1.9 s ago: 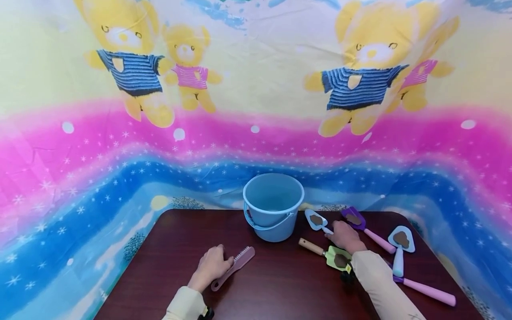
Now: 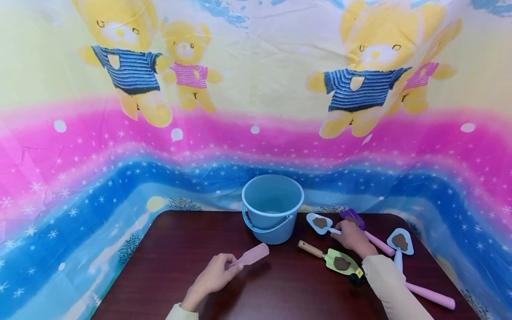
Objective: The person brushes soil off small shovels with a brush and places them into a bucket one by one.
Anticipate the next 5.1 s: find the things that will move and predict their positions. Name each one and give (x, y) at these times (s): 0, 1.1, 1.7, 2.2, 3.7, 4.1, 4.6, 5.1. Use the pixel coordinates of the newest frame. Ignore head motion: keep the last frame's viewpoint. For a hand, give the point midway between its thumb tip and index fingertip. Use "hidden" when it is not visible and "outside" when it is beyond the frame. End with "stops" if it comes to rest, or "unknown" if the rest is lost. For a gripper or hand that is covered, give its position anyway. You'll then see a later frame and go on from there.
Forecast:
pink brush: (244, 260) (272, 241) (284, 248) (289, 252) (269, 248) (264, 248) (257, 243) (250, 240)
small light blue shovel: (330, 229) (317, 252) (305, 255) stops
brown soil piece: (320, 222) (303, 247) (293, 253) (288, 244) (287, 251) (284, 250) (279, 242) (275, 239)
left hand: (244, 269) (271, 254) (282, 260) (286, 263) (266, 261) (262, 260) (255, 256) (249, 253)
right hand: (336, 237) (326, 262) (314, 266) stops

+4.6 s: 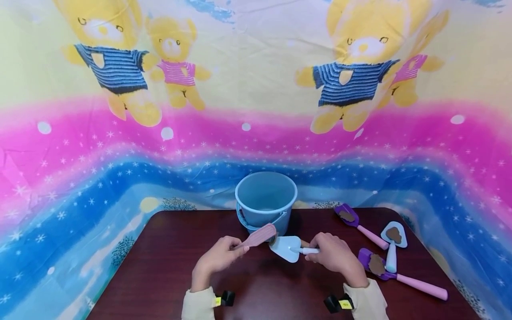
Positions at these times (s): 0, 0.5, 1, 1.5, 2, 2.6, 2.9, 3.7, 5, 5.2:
pink brush: (250, 241) (244, 238) (259, 241) (277, 249) (276, 250) (265, 248) (263, 248) (257, 246) (262, 243) (271, 245)
brown soil piece: (272, 239) (268, 236) (273, 238) (277, 240) (277, 240) hidden hidden hidden (285, 277) (285, 277)
left hand: (248, 254) (242, 251) (257, 254) (274, 262) (271, 263) (262, 261) (260, 260) (254, 258) (260, 256) (268, 259)

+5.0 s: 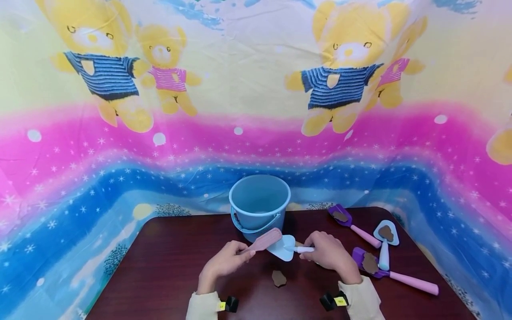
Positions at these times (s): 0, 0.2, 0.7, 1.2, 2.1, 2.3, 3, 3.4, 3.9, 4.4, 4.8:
pink brush: (257, 245) (266, 247) (277, 250) (278, 251) (265, 246) (260, 245) (267, 245) (278, 250) (275, 249) (267, 246) (258, 245)
left hand: (254, 259) (263, 262) (272, 267) (273, 267) (260, 261) (256, 260) (261, 262) (273, 267) (270, 266) (261, 263) (253, 261)

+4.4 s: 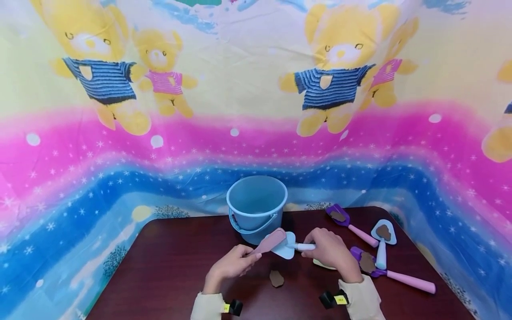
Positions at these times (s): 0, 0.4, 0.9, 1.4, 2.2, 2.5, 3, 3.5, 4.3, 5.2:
pink brush: (263, 246) (255, 245) (258, 244) (278, 249) (271, 248) (266, 245) (257, 243) (259, 242) (274, 247) (255, 241)
left hand: (258, 263) (250, 261) (253, 261) (273, 266) (268, 264) (264, 263) (253, 260) (254, 260) (269, 263) (251, 257)

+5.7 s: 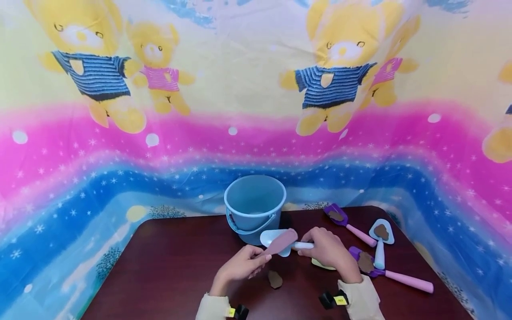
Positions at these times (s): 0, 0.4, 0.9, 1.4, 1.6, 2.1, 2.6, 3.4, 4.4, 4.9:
pink brush: (274, 248) (276, 248) (266, 246) (256, 246) (252, 245) (254, 244) (257, 241) (272, 243) (265, 243) (255, 240)
left hand: (268, 264) (272, 266) (262, 263) (252, 261) (248, 261) (248, 260) (252, 259) (267, 263) (259, 262) (251, 258)
right hand: (301, 252) (304, 254) (304, 253) (306, 253) (307, 255) (312, 250) (308, 251) (298, 254) (305, 249) (305, 247)

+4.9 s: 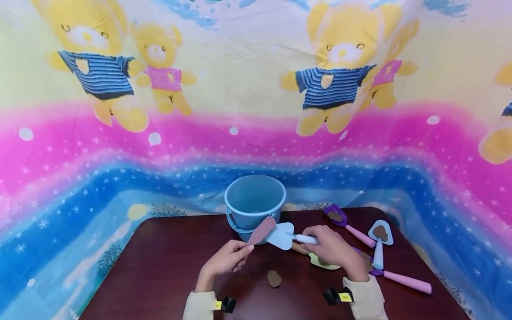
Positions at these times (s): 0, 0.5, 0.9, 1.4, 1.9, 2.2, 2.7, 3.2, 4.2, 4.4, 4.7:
pink brush: (255, 238) (263, 239) (266, 238) (264, 238) (254, 235) (252, 233) (265, 236) (267, 238) (251, 235) (255, 235) (270, 237)
left hand: (250, 256) (257, 258) (263, 259) (262, 257) (253, 255) (250, 254) (260, 257) (264, 257) (249, 254) (253, 254) (266, 258)

